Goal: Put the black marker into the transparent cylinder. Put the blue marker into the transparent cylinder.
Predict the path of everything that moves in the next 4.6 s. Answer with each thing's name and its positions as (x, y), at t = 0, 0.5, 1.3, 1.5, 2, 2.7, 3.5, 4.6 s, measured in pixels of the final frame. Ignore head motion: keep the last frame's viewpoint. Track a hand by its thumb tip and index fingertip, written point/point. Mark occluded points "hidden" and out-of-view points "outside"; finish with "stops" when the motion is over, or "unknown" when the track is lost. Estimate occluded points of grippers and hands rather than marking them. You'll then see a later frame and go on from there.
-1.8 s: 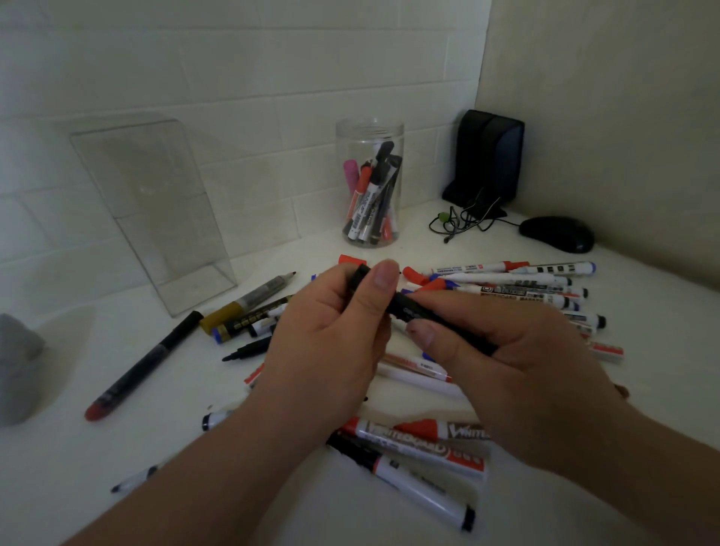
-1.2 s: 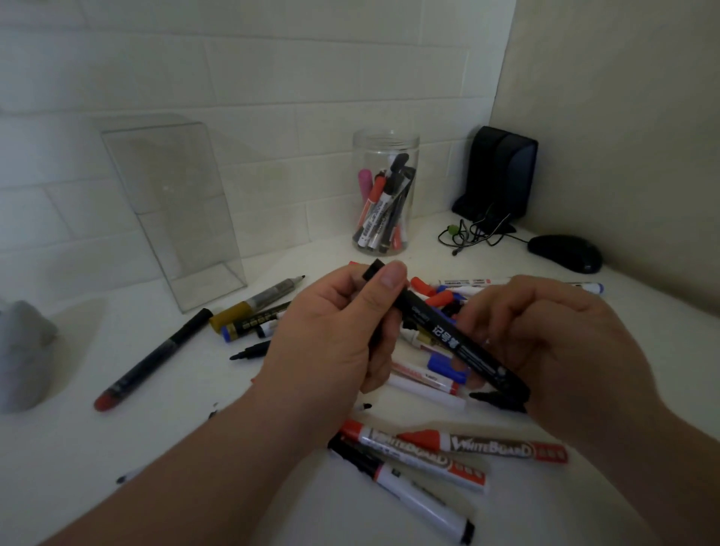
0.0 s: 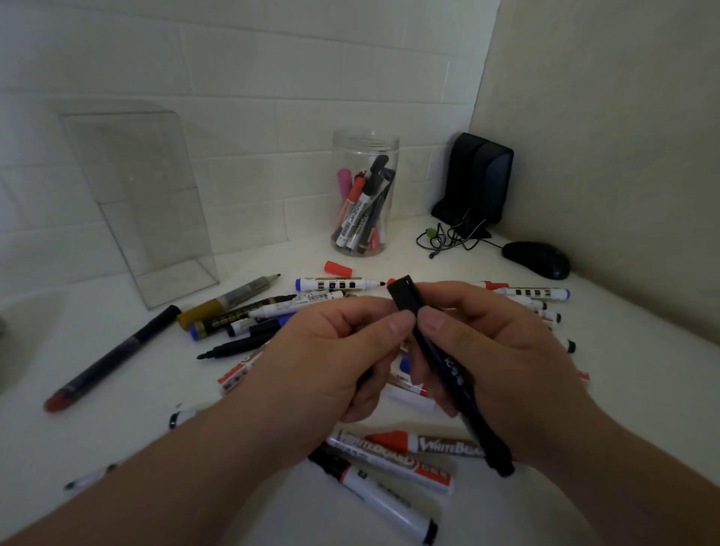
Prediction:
black marker: (451, 374) (432, 380) (365, 121) (361, 170) stops
blue marker with white and gold barrel: hidden hidden (419, 355) (419, 355) (419, 355) (428, 340) (495, 300) (461, 302)
black cap: hidden (337, 336) (298, 270) (287, 284) (337, 315) (359, 334) (301, 313) (376, 392)
black cap: hidden hidden (279, 300) (276, 314) (316, 331) (384, 361) hidden hidden
left hand: (405, 323)/(418, 349) (352, 274)/(364, 315) (302, 265)/(314, 267) (299, 268)/(308, 277) (338, 299)/(348, 292) (397, 330)/(394, 318) (305, 281)/(326, 280) (383, 394)/(417, 387)
right hand: (432, 315)/(396, 295) (416, 329)/(397, 279) (386, 73)/(383, 67) (409, 94)/(405, 88) (454, 319)/(458, 320) (452, 359)/(442, 337) (479, 322)/(469, 313) (433, 318)/(455, 335)

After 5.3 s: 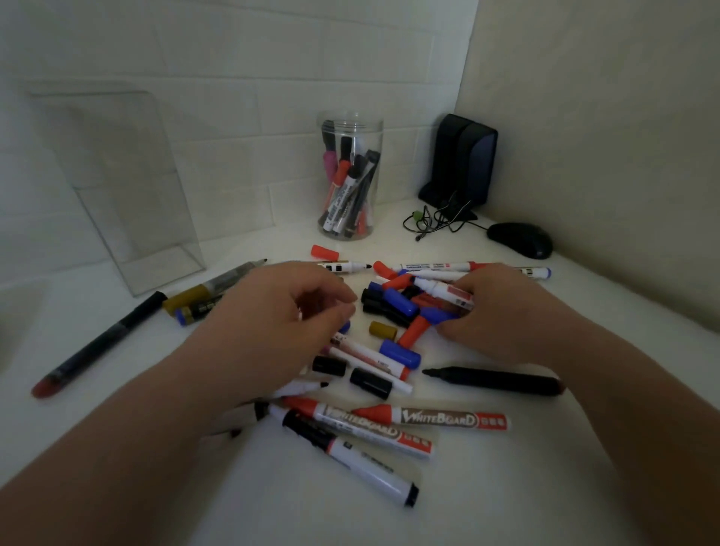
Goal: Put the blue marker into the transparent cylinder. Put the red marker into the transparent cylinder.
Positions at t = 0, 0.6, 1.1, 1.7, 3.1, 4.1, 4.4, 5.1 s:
blue marker with white and gold barrel: (448, 293) (424, 273) (414, 289) (416, 317) (398, 262) (352, 107) (351, 117) (348, 147)
blue cap: (436, 316) (349, 277) (345, 269) (344, 315) (325, 272) hidden hidden hidden
left hand: (352, 302)/(364, 295) (347, 275)/(367, 273) (340, 273)/(359, 254) (385, 326)/(382, 320) (357, 265)/(357, 272) (319, 253)/(304, 309) (320, 255)/(295, 309) (316, 271)/(325, 252)
right hand: (435, 319)/(447, 313) (395, 285)/(387, 282) (408, 275)/(408, 301) (393, 331)/(385, 305) (429, 247)/(416, 242) (355, 81)/(355, 92) (353, 119)/(356, 118) (478, 298)/(476, 297)

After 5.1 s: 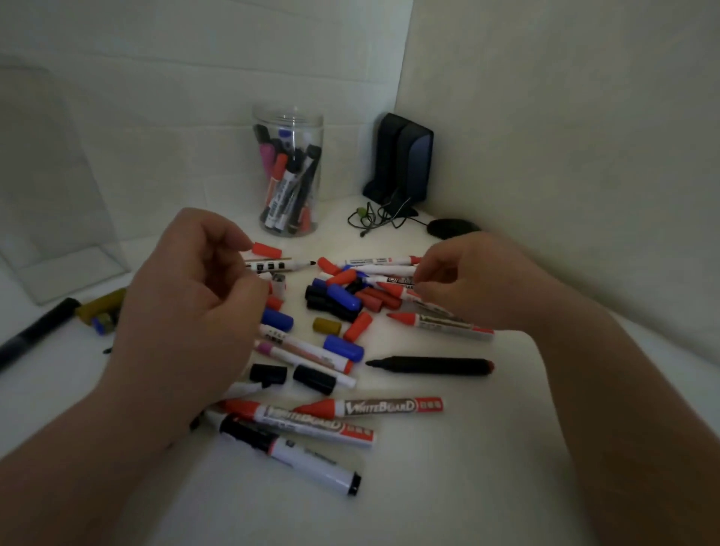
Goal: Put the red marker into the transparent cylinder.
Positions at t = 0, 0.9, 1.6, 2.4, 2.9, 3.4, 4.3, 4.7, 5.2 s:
red cap: (382, 298) (382, 298) (346, 270) (301, 256) (317, 265) (296, 245) (280, 239) (290, 253) (289, 254)
red whiteboard marker: (441, 324) (417, 268) (404, 254) (355, 275) (371, 277) (344, 271) (422, 298) (421, 331) (421, 331)
red whiteboard marker: (407, 294) (407, 294) (407, 294) (407, 294) (407, 294) (407, 294) (407, 294) (407, 294) (421, 260)
left hand: (250, 268)/(257, 249) (266, 275)/(273, 272) (344, 242)/(351, 261) (292, 223)/(309, 246) (310, 236)/(322, 248) (292, 225)/(300, 204) (274, 213)/(273, 229) (285, 214)/(297, 247) (298, 225)/(317, 253)
right hand: (416, 289)/(414, 289) (391, 282)/(395, 283) (347, 273)/(353, 271) (355, 271)/(351, 296) (348, 289)/(339, 287) (330, 271)/(314, 264) (412, 306)/(422, 304) (406, 306)/(419, 301) (403, 264)/(414, 262)

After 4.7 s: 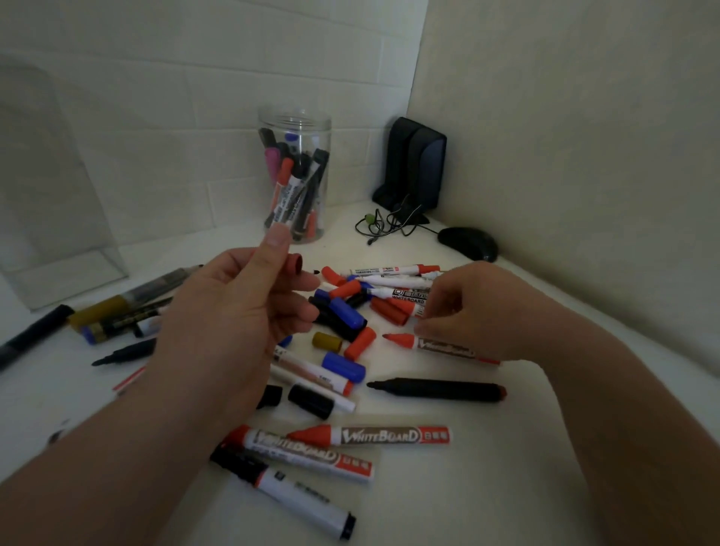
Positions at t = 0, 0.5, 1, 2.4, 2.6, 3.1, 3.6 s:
red cap: (288, 265) (288, 266) (313, 274) (264, 249) (294, 260) (305, 267) (311, 271)
red whiteboard marker: (405, 295) (431, 278) (394, 297) (397, 364) (434, 279) (442, 278) (421, 267)
red whiteboard marker: (372, 435) (372, 435) (372, 435) (370, 402) (393, 314) (391, 302) (391, 309)
left hand: (282, 225)/(295, 260) (296, 237)/(316, 267) (306, 245)/(328, 274) (252, 215)/(273, 246) (286, 229)/(310, 261) (306, 242)/(329, 272) (317, 255)/(338, 257)
right hand: (413, 322)/(426, 318) (409, 279)/(422, 277) (381, 309)/(358, 287) (367, 405)/(373, 397) (394, 320)/(377, 314) (380, 320)/(373, 288) (380, 299)/(365, 311)

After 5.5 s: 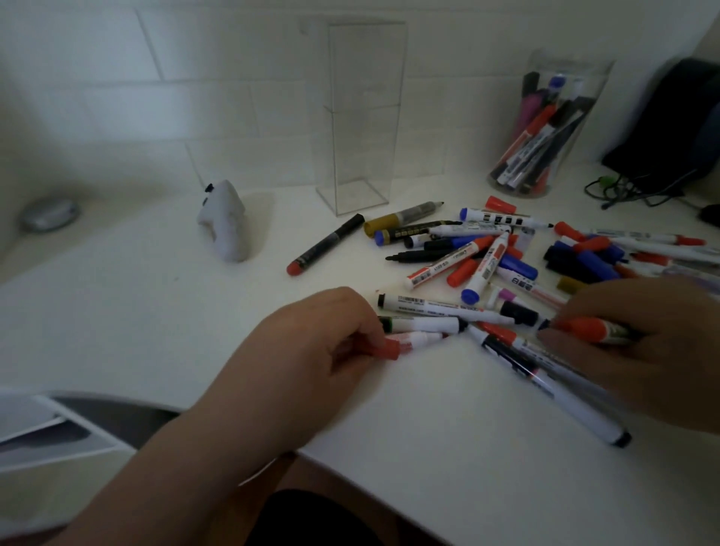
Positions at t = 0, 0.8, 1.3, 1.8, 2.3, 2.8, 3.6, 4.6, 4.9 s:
red cap: hidden (625, 222) (575, 196) (614, 240) (611, 247) (512, 186) (573, 215) (469, 146) (456, 154)
red whiteboard marker: hidden outside outside outside outside (708, 313) outside (705, 332) (696, 351)
white marker with red end and pink print: hidden (647, 241) (687, 246) (692, 258) (677, 271) (655, 328) (675, 375) stops

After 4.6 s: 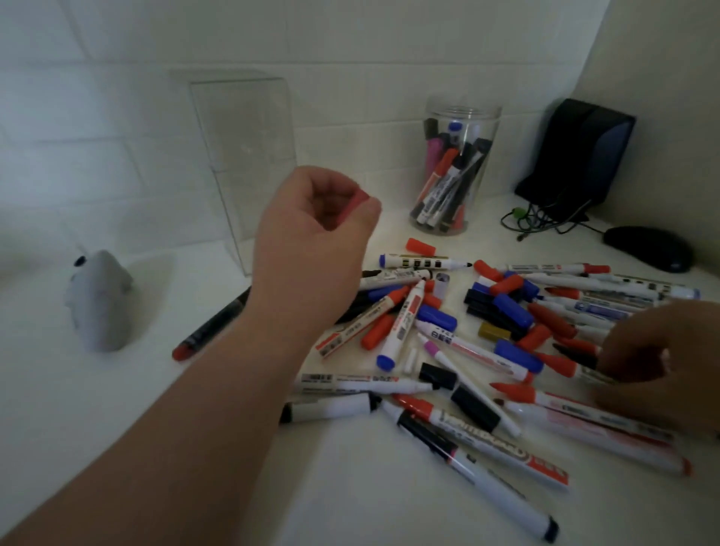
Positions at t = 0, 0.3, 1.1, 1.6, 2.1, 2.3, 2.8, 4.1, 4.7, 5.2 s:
red cap: (353, 206) (346, 212) (364, 217) (441, 260) (450, 275) (446, 283) (418, 256) (507, 272) (446, 234) (469, 228)
red whiteboard marker: (618, 375) (614, 394) stops
blue marker with white and gold barrel: (402, 325) (402, 325) (423, 287) (578, 242) (557, 282) (556, 287) (646, 277) (614, 403) stops
red whiteboard marker: (602, 298) (602, 298) (602, 298) (602, 298) (602, 298) (602, 298) (602, 298) (602, 298) (630, 311) (585, 218)
black marker with red end: (585, 359) (636, 389) stops
left hand: (374, 199)/(360, 189) (366, 205)/(350, 189) (380, 216)/(385, 209) (465, 271)/(469, 252) (480, 294)/(489, 270) (479, 302)/(486, 275) (454, 264)/(455, 252) (535, 272)/(540, 263) (469, 222)/(477, 220) (456, 218)/(484, 225)

